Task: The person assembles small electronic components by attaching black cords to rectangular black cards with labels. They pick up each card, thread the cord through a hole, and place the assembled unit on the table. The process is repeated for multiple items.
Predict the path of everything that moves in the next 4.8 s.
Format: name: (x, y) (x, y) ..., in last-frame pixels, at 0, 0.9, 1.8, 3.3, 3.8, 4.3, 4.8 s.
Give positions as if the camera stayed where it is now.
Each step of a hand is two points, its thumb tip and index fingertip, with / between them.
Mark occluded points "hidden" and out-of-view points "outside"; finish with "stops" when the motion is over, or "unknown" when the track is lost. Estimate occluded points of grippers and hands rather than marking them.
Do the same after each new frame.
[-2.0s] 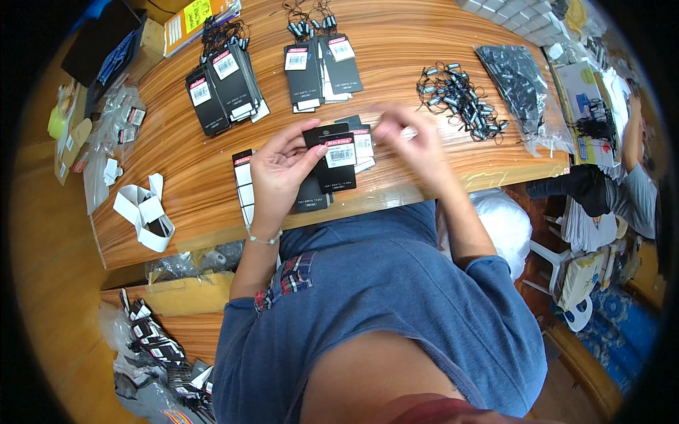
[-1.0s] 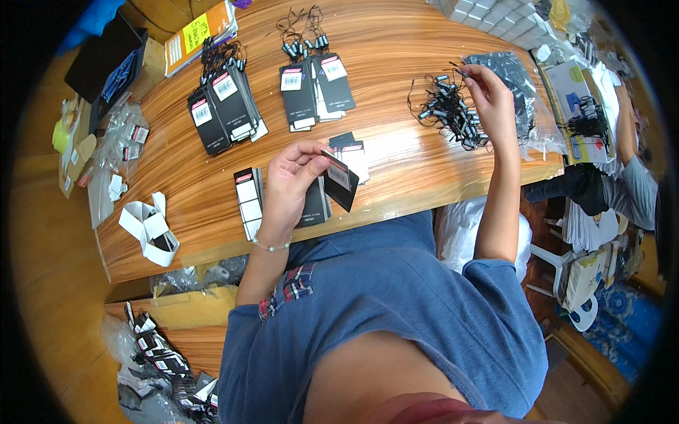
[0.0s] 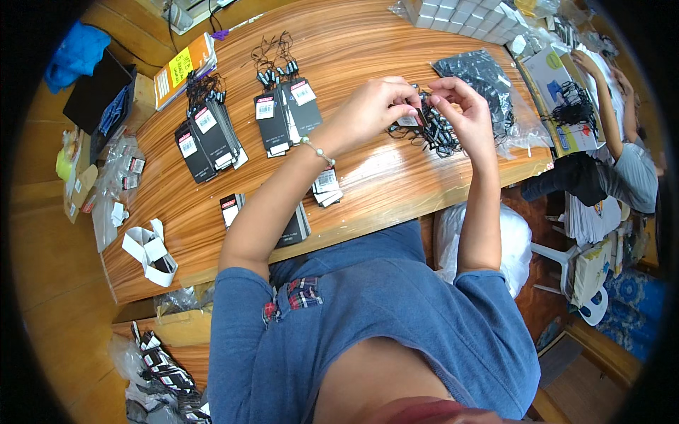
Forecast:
black hang tag with barcode label: (407, 121) (398, 130) (343, 100) (360, 89) (362, 84) (365, 88) (363, 99)
black cord with plastic seal: (424, 93) (407, 98) (375, 127) (365, 118) (359, 124) stops
left hand: (414, 110)/(413, 108) (396, 126)/(398, 117) (339, 88)/(330, 79) (356, 97)/(355, 86) (353, 92)/(354, 81) (352, 96)/(354, 86) (351, 103)/(354, 97)
right hand: (434, 98)/(431, 87) (420, 95)/(407, 95) (363, 97)/(366, 97) (366, 92)/(371, 69) (368, 87)/(362, 72) (370, 91)/(368, 84) (369, 93)/(358, 89)

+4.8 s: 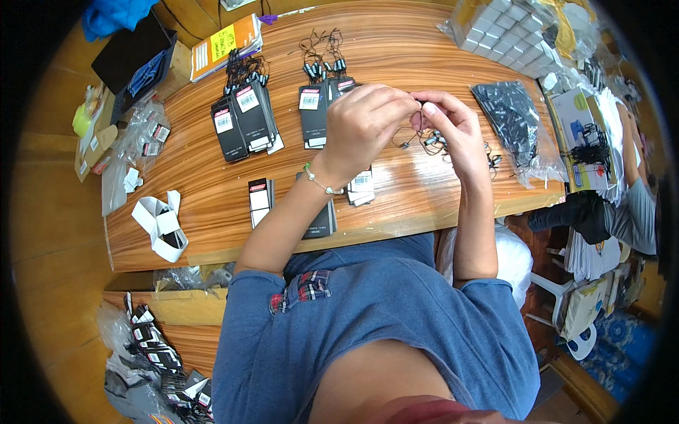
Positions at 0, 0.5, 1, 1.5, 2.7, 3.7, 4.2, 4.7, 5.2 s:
black hang tag with barcode label: (418, 109) (409, 123) (434, 87) (394, 83) (381, 87) (398, 62) (383, 50) (386, 57) (375, 74)
black cord with plastic seal: (410, 135) (445, 96) (458, 61) (409, 64) (389, 42) (410, 28) (412, 13) (395, 32) (378, 33)
narrow white-panelled tag: (259, 200) (259, 200) (259, 215) (258, 158) outside (419, 87) (391, 81) (392, 62) hidden
left hand: (406, 111)/(412, 106) (411, 114)/(419, 101) (262, 202)/(253, 173) (238, 149)/(233, 130) (376, 23)/(392, 13) (379, 41)/(380, 31) (380, 42)/(376, 34) (373, 37)/(365, 29) (365, 26)/(364, 23)
right hand: (424, 105)/(413, 99) (500, 65)/(491, 54) (502, 26)/(495, 2) (415, 22)/outside (404, 10)/(391, 4) (444, 1)/outside outside (427, 9)/outside (390, 34)/(392, 19)

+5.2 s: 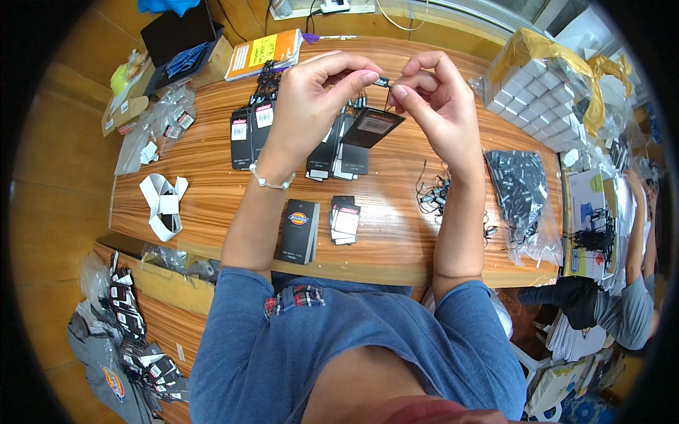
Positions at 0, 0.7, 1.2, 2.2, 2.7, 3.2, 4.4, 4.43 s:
black hang tag with barcode label: (372, 127) (382, 131) (369, 132) (358, 148) (365, 136) (378, 130) (393, 123) (392, 124)
black cord with plastic seal: (385, 85) (389, 84) (386, 83) (367, 105) (377, 93) (389, 85) (421, 70) (421, 69)
left hand: (373, 77)/(375, 72) (371, 75)/(378, 69) (371, 75)/(376, 69) (360, 89)/(367, 88) (368, 78)/(376, 77) (383, 71)/(387, 69) (397, 111)/(396, 85) (393, 109)/(392, 84)
right hand: (397, 88)/(403, 73) (400, 87)/(411, 69) (396, 87)/(407, 68) (374, 104)/(380, 84) (383, 90)/(390, 82) (400, 80)/(400, 74) (433, 56)/(419, 54) (435, 56)/(421, 53)

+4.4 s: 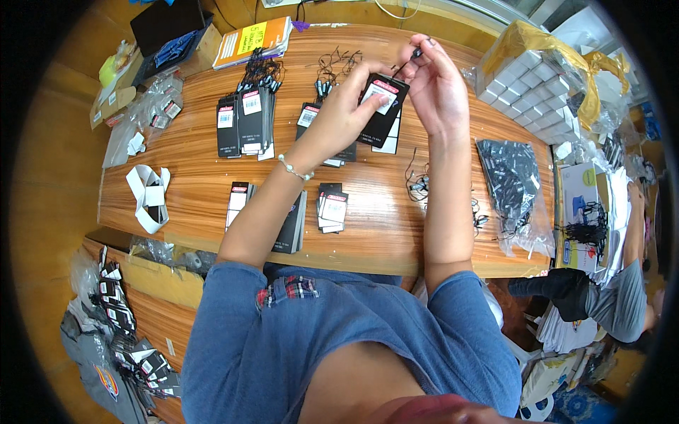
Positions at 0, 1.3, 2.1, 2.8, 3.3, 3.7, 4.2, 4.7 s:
black hang tag with barcode label: (382, 109) (321, 129) (324, 125) (322, 125) (323, 124) stops
black cord with plastic seal: (414, 55) (325, 87) (325, 88) (325, 88) (325, 88) (325, 88) hidden hidden
pile of corded black tags: (324, 136) (336, 133) stops
left hand: (383, 95)/(383, 69) (325, 123)/(325, 96) (327, 126)/(323, 107) (318, 131)/(310, 102) (327, 128)/(316, 102) (325, 131)/(315, 100) (341, 126)/(318, 90) (334, 129)/(321, 95)
right hand: (429, 42)/(414, 39) (347, 119)/(356, 100) (348, 122)/(365, 115) (348, 132)/(365, 117) (348, 132)/(361, 117) (352, 130)/(365, 114) (352, 131)/(368, 103) (352, 131)/(367, 105)

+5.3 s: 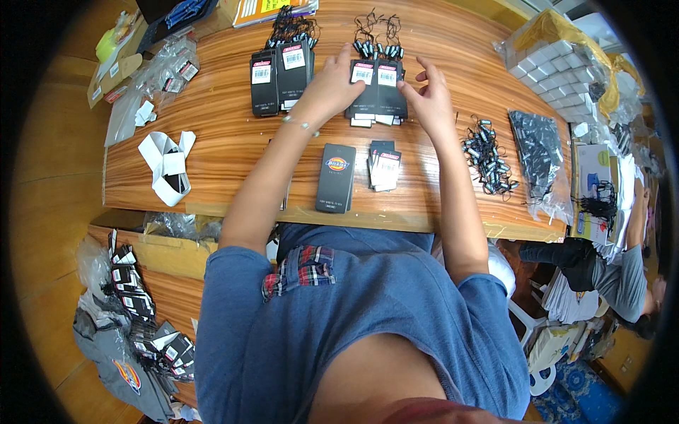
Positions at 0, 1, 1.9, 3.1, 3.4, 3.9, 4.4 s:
black hang tag with colourful logo: (336, 177) (336, 177) (336, 177) (336, 177) (336, 174) (352, 172) (361, 153)
small barcode tag: (387, 167) (387, 167) (387, 167) (388, 168) (391, 168) (379, 165) (352, 140)
left hand: (364, 83)/(343, 46) (305, 162)/(320, 135) (398, 369)/(445, 348) (332, 178)/(332, 139) (333, 175)/(338, 137) (352, 155)/(351, 137) (342, 132)/(345, 117)
right hand: (394, 91)/(406, 66) (361, 404)/(323, 391) (387, 190)/(385, 155) (383, 176)/(389, 153) (386, 173)/(388, 152) (377, 165)/(383, 138) (467, 151)/(467, 146)

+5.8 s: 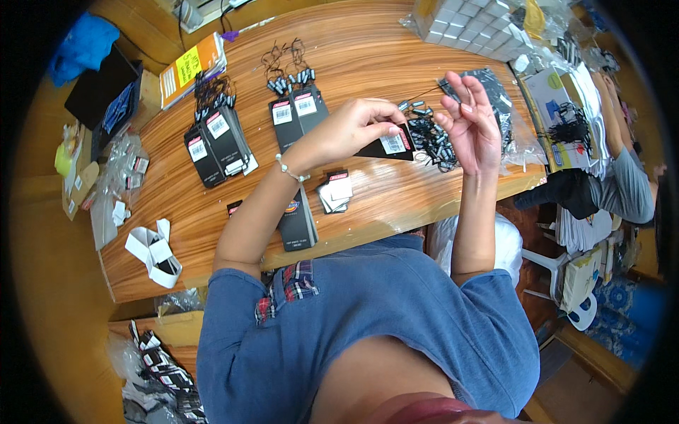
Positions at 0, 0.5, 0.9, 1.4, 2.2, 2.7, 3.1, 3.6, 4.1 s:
black hang tag with colourful logo: (384, 143) (357, 130) (351, 103) (354, 113) (350, 95) (355, 98) (354, 115) (359, 125) (363, 134)
small barcode tag: (393, 141) (366, 120) (353, 96) (359, 103) hidden hidden hidden hidden hidden
black cord with plastic seal: (426, 92) (467, 70) (382, 121) (371, 101) (362, 136) (343, 124) (375, 102) (415, 103) (386, 130)
narrow white-panelled tag: (233, 208) (233, 208) (233, 208) (233, 208) (233, 208) (233, 208) (233, 208) (238, 237) (232, 204)
left hand: (398, 129)/(400, 129) (362, 112)/(367, 105) (347, 91)/(341, 77) (356, 99)/(352, 83) (348, 101)/(352, 87) (335, 109)/(347, 98) (349, 121)/(356, 102) (240, 227)/(229, 198) (225, 185)/(221, 172)
right hand: (475, 104)/(467, 80) (461, 71)/(454, 69) (376, 101)/(377, 104) (374, 100)/(376, 104) (363, 94)/(360, 98) (365, 98)/(358, 96) (443, 58)/(432, 59) (437, 73)/(434, 59) (388, 97)/(387, 84)

